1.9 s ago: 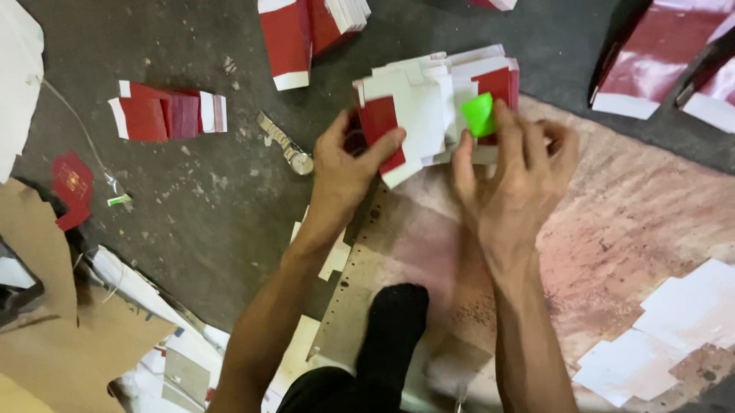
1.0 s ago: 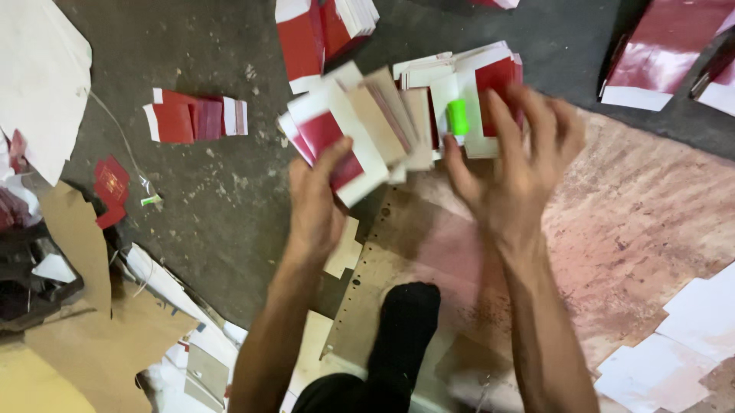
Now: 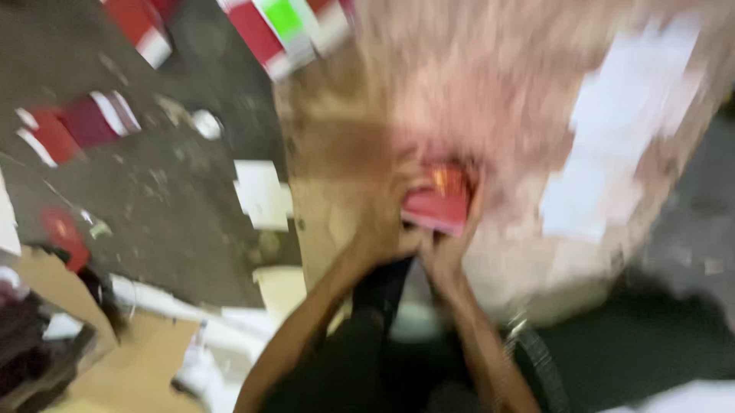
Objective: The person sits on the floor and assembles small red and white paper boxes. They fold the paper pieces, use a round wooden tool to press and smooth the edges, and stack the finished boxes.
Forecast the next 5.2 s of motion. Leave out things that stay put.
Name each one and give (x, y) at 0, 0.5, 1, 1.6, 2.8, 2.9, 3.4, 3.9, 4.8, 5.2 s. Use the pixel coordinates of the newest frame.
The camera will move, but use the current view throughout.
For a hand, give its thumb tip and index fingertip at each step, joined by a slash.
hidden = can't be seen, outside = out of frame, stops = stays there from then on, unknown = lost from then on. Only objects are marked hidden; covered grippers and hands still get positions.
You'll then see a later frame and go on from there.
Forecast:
stack of red and white box blanks: (440, 197) (419, 194) (434, 184) (439, 202) (468, 202) (473, 191) (512, 173) (515, 177) (504, 172) (506, 174)
left hand: (416, 213)/(421, 182) (404, 197)/(405, 170) (423, 197)/(408, 165) (433, 215)/(432, 195) (441, 209)/(434, 198) (449, 206)/(443, 194) (489, 189)/(493, 167) (493, 191)/(496, 161) (465, 218)/(490, 204) (462, 221)/(491, 207)
right hand: (413, 208)/(481, 173) (425, 200)/(442, 177) (424, 206)/(444, 186) (467, 214)/(469, 205) (479, 205)/(490, 197) (487, 203)/(503, 194) (510, 187)/(573, 178) (510, 189)/(533, 182) (511, 190)/(567, 154) (524, 191)/(581, 156)

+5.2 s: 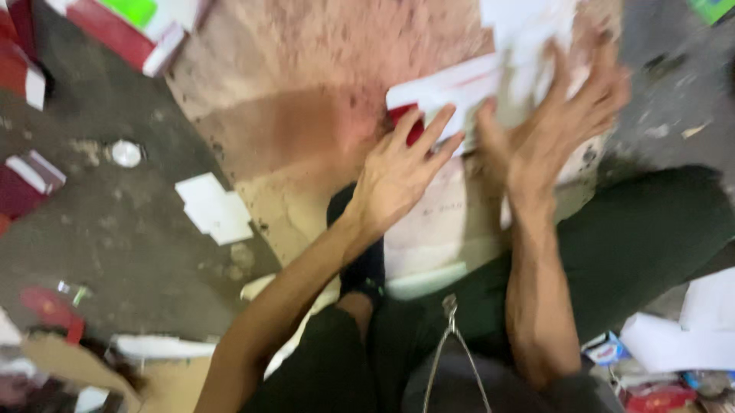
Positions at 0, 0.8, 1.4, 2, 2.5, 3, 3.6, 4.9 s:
round dark wooden pressing tool: hidden hidden hidden outside outside outside (472, 113) (571, 60)
left hand: (423, 168)/(447, 142) (442, 150)/(474, 110) (439, 141)/(478, 100) (436, 155)/(450, 125) (449, 149)/(441, 123) (450, 148)/(450, 118) (434, 152)/(421, 68) (419, 161)/(453, 123)
right hand: (481, 114)/(527, 52) (495, 115)/(568, 61) (470, 128)/(531, 68) (550, 74)/(643, 10) outside unknown

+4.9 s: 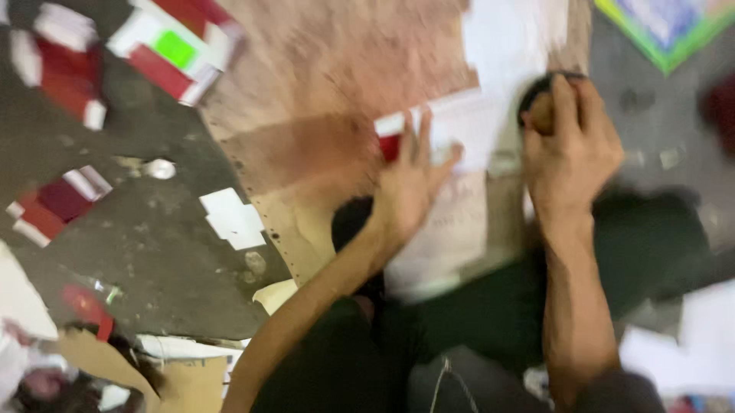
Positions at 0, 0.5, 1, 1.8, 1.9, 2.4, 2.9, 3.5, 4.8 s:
stack of red and white box blanks: (450, 132) (465, 137) (448, 129) (439, 131) (451, 134) (451, 139) (457, 141) (467, 135) (481, 140)
round dark wooden pressing tool: (548, 106) (463, 181) (461, 148) (515, 132) (532, 180) (509, 126) (649, 105) (661, 50) (661, 50)
left hand: (417, 184)/(448, 152) (431, 169)/(424, 100) (445, 191)/(426, 121) (432, 178)/(460, 155) (423, 172)/(459, 147) (433, 173)/(451, 125) (444, 178)/(439, 135) (431, 160)/(442, 134) (445, 126)/(463, 91)
right hand: (532, 140)/(550, 106) (452, 162)/(480, 128) (460, 162)/(480, 132) (514, 157)/(535, 124) (515, 167)/(542, 133) (485, 129)/(534, 98) (609, 124)/(635, 112) (475, 176)/(507, 136) (514, 138)/(576, 98)

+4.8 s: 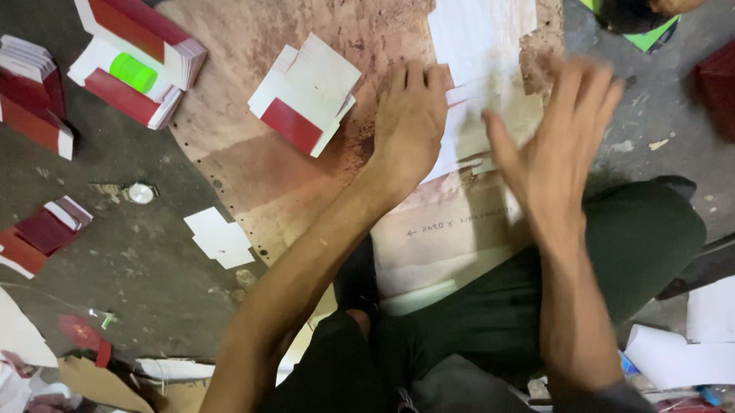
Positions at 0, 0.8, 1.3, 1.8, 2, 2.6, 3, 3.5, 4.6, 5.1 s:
stack of red and white box blanks: (459, 132) (460, 138) (457, 131) (420, 175) (405, 227) (381, 224) (371, 223) (380, 210) (363, 176) (385, 197)
left hand: (422, 122)/(435, 85) (420, 138)/(437, 108) (426, 144)/(436, 94) (412, 197)/(414, 152) (404, 245)/(401, 204) (365, 242)/(363, 219) (350, 241)/(352, 210) (347, 235)/(344, 197) (351, 206)/(346, 195) (353, 219)/(348, 197)
right hand: (491, 126)/(545, 78) (535, 295)/(570, 239) (453, 241)/(459, 192) (457, 219)/(481, 177) (437, 237)/(431, 223) (380, 230)/(397, 211) (388, 259)/(410, 228) (416, 222)/(417, 206) (399, 216)/(400, 200) (400, 228)/(399, 214)

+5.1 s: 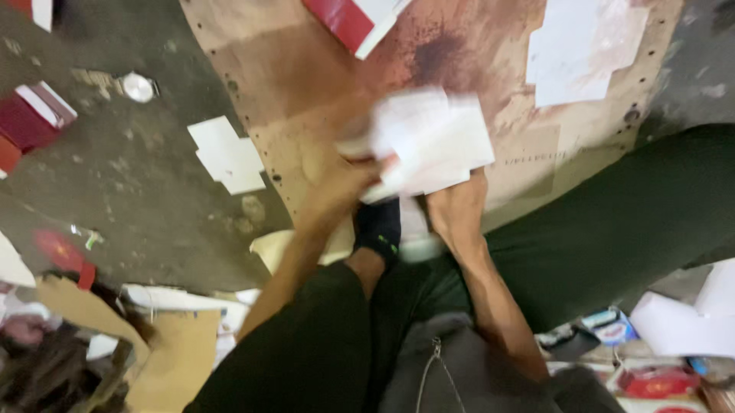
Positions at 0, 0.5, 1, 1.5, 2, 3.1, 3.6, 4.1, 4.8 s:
stack of red and white box blanks: (423, 143) (409, 161) (405, 149) (405, 155) (409, 169) (399, 147) (400, 141) (399, 148) (388, 138)
left hand: (383, 165)/(378, 141) (390, 171)/(383, 148) (386, 160)/(383, 139) (372, 157)/(373, 137) (381, 163)/(370, 157) (378, 161)/(370, 142) (371, 162)/(359, 145) (377, 167)/(367, 142) (374, 156)/(367, 132)
right hand: (438, 178)/(436, 164) (444, 182)/(440, 164) (442, 177)/(440, 159) (441, 172)/(443, 153) (446, 175)/(449, 152) (439, 186)/(439, 163) (437, 178)/(437, 149) (434, 180)/(433, 167) (429, 183)/(435, 166)

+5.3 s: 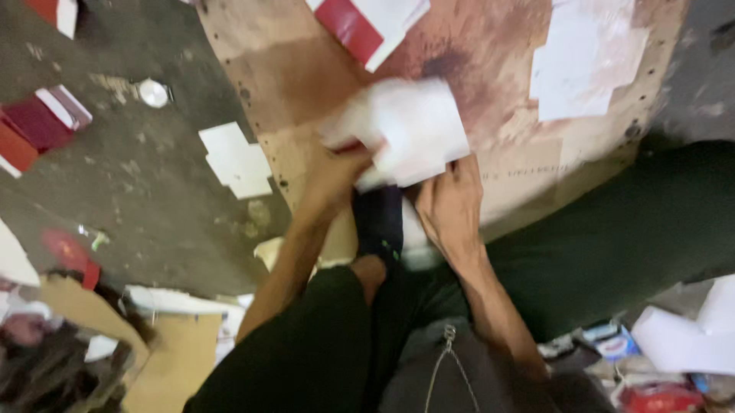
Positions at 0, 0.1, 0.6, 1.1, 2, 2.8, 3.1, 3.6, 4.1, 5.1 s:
stack of red and white box blanks: (400, 132) (404, 145) (402, 150) (411, 162) (385, 135) (378, 118) (396, 134) (398, 145) (389, 134) (384, 104)
left hand: (385, 149)/(378, 135) (391, 144)/(381, 128) (386, 157)/(371, 130) (381, 149)/(371, 123) (393, 161)/(380, 133) (385, 143)/(374, 113) (383, 141)/(366, 114) (373, 150)/(359, 144) (385, 150)/(377, 138) (386, 143)/(377, 125)
right hand: (438, 175)/(439, 152) (439, 155)/(443, 128) (433, 154)/(439, 131) (435, 174)/(444, 152) (436, 187)/(441, 167) (425, 178)/(432, 158) (429, 178)/(433, 150) (447, 283)/(427, 249) (427, 185)/(431, 165) (425, 178)/(430, 155)

